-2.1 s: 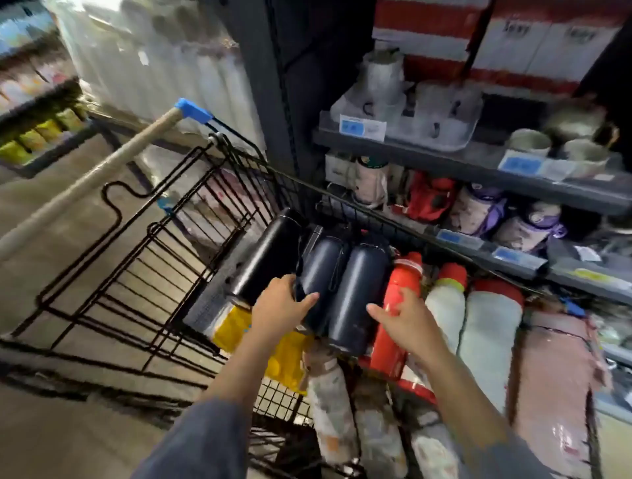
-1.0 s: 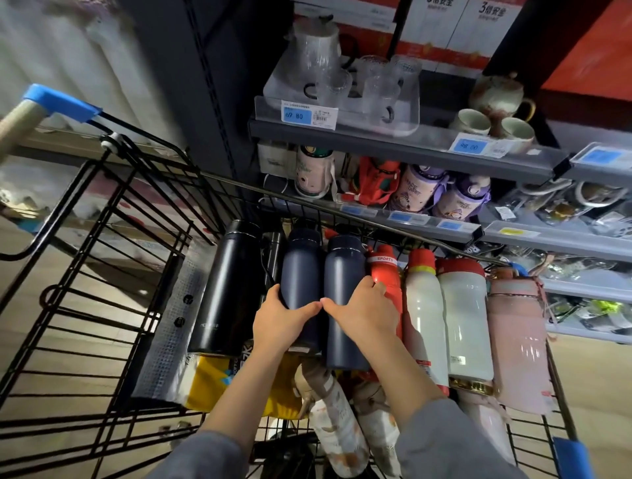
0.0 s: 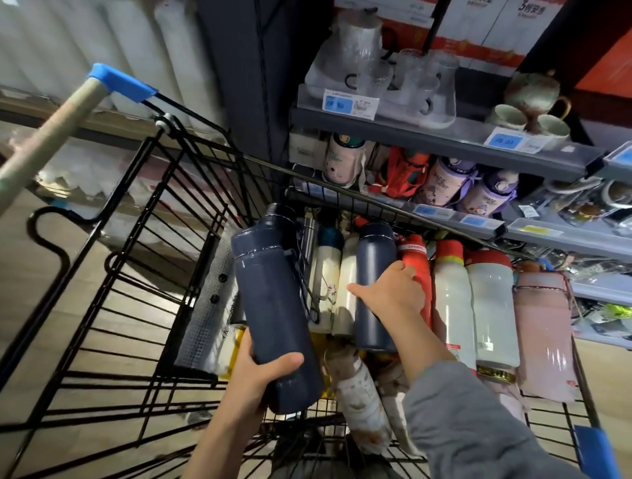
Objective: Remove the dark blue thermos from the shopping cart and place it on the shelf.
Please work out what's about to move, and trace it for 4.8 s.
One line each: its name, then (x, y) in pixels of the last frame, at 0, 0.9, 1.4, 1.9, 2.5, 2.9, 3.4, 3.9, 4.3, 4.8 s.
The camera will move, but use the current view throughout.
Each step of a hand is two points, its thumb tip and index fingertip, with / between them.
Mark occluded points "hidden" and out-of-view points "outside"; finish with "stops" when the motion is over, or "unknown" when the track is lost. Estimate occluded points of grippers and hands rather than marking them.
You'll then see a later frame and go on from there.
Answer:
dark blue thermos with strap: (275, 318) (288, 322) outside hidden hidden hidden hidden hidden hidden hidden
dark blue thermos: (376, 284) (394, 300) outside hidden hidden hidden hidden hidden hidden hidden
left hand: (308, 371)/(286, 324) (313, 355)/(277, 308) outside/(594, 351) unknown
right hand: (349, 284)/(397, 266) (368, 298)/(405, 274) outside unknown

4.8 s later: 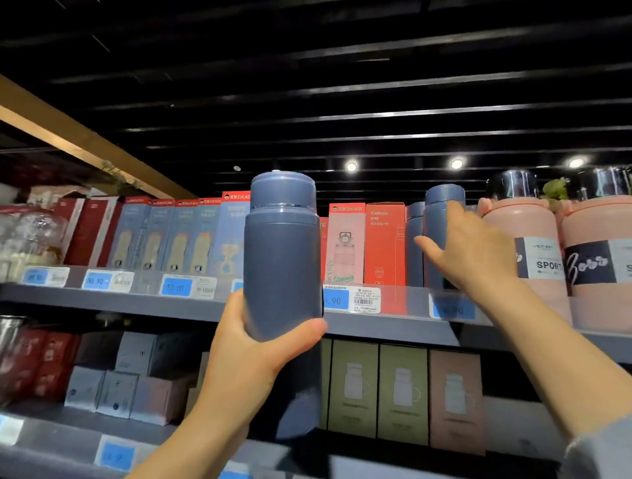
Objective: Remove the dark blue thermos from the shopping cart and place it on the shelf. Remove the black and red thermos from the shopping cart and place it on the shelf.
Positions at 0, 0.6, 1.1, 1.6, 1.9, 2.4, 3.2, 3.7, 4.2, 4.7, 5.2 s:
dark blue thermos with strap: (282, 301) (464, 157) (379, 224) (386, 235) (389, 236) (384, 229) stops
left hand: (331, 337)/(291, 286) (398, 295)/(366, 221) (315, 339)/(303, 303) (312, 342)/(301, 306) (308, 349)/(302, 306) (302, 352)/(302, 302) unknown
right hand: (415, 233)/(454, 205) (405, 183)/(452, 161) (346, 236)/(384, 230) (356, 250)/(401, 247) (363, 255)/(410, 242) (335, 300)/(340, 284) unknown

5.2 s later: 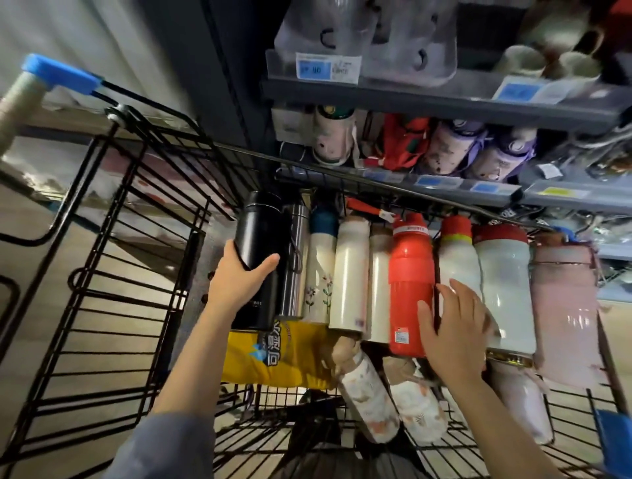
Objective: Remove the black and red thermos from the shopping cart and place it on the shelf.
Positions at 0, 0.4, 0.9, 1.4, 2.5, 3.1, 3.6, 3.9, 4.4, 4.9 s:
black thermos: (257, 261) (255, 263) (261, 273) (246, 337) (490, 418) outside outside hidden hidden hidden
red thermos: (411, 286) (411, 286) (411, 286) (391, 272) outside hidden hidden hidden hidden hidden
left hand: (276, 257)/(246, 241) (277, 268)/(257, 265) (287, 279)/(247, 261) (277, 349)/(233, 320) (534, 453)/(474, 378) outside unknown
right hand: (424, 301)/(438, 293) (424, 302)/(435, 295) (403, 286)/(448, 269) (370, 290)/(413, 256) outside unknown

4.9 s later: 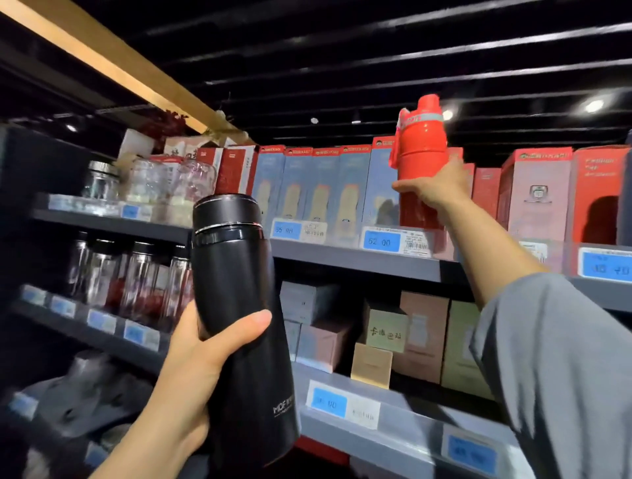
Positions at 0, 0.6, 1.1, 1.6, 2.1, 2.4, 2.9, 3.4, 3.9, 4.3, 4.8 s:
black thermos: (245, 331) (236, 344) (250, 303) (500, 201) (607, 104) (560, 153) (543, 180) (566, 177) stops
red thermos: (422, 163) (428, 172) (429, 177) (429, 177) (429, 177) (429, 177) (429, 177) (429, 177) (429, 177) (433, 174) (447, 172)
left hand: (268, 334)/(255, 291) (260, 348)/(245, 303) (300, 335)/(251, 258) (464, 298)/(439, 181) (399, 271)/(377, 240) (397, 274)/(375, 236) (397, 276)/(376, 235) (397, 273)/(375, 233) (397, 273)/(373, 233) (396, 270)/(375, 235) (389, 274)/(372, 240)
right hand: (388, 184)/(437, 167) (393, 193)/(456, 174) (269, 315)/(283, 271) (440, 225)/(465, 193) (545, 108)/(611, 104) (515, 156)/(567, 156) (502, 196)/(574, 186) (523, 198)/(608, 182) (437, 184)/(499, 138) (402, 206)/(464, 158) (410, 204)/(484, 149)

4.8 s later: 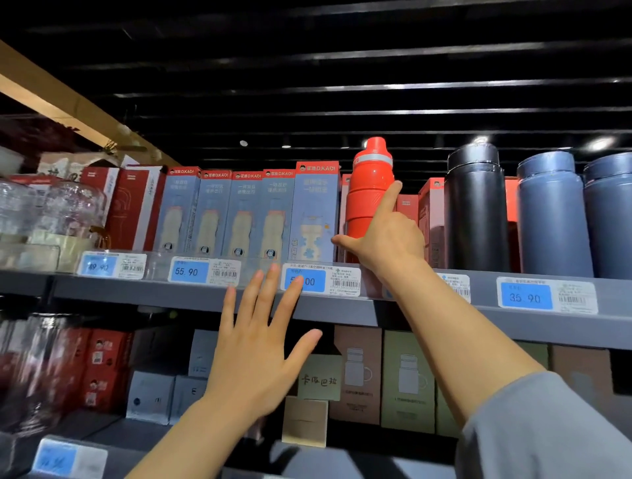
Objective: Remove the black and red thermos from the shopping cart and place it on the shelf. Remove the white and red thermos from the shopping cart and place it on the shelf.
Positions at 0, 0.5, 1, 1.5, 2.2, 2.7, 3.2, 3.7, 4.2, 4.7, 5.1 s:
left hand: (314, 321)/(295, 278) (256, 419)/(263, 355) unknown
right hand: (335, 235)/(403, 178) (314, 295)/(332, 238) unknown

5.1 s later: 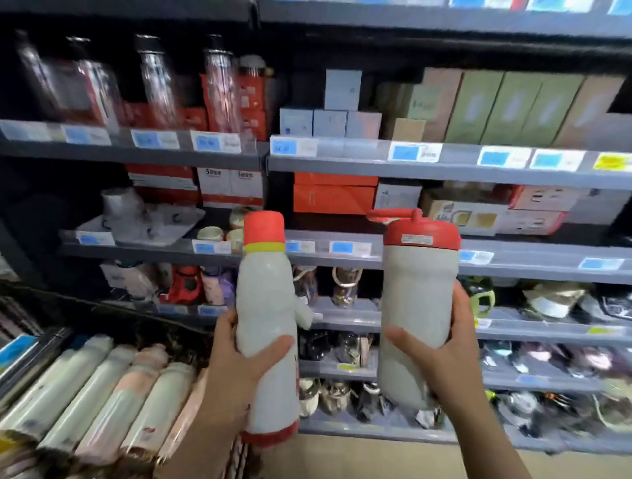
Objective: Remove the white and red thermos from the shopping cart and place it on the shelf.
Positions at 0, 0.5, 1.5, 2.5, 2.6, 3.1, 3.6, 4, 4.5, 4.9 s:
slim white thermos with red cap and yellow ring: (268, 328) (319, 173) (295, 47) (333, 62) (335, 60) (339, 56) (338, 49) outside outside outside
wide white thermos with red lid: (417, 311) (479, 116) outside outside outside outside outside stops
left hand: (287, 340)/(256, 310) (355, 179)/(304, 157) (327, 55)/(269, 17) (365, 82)/(308, 47) (364, 83)/(311, 47) (366, 69)/(319, 36) (375, 58)/(321, 25) (384, 55)/outside (301, 81)/(301, 63) (312, 118)/(304, 120)
right hand: (387, 333)/(432, 275) (446, 133)/(504, 77) outside outside outside outside (351, 5)/outside outside outside outside

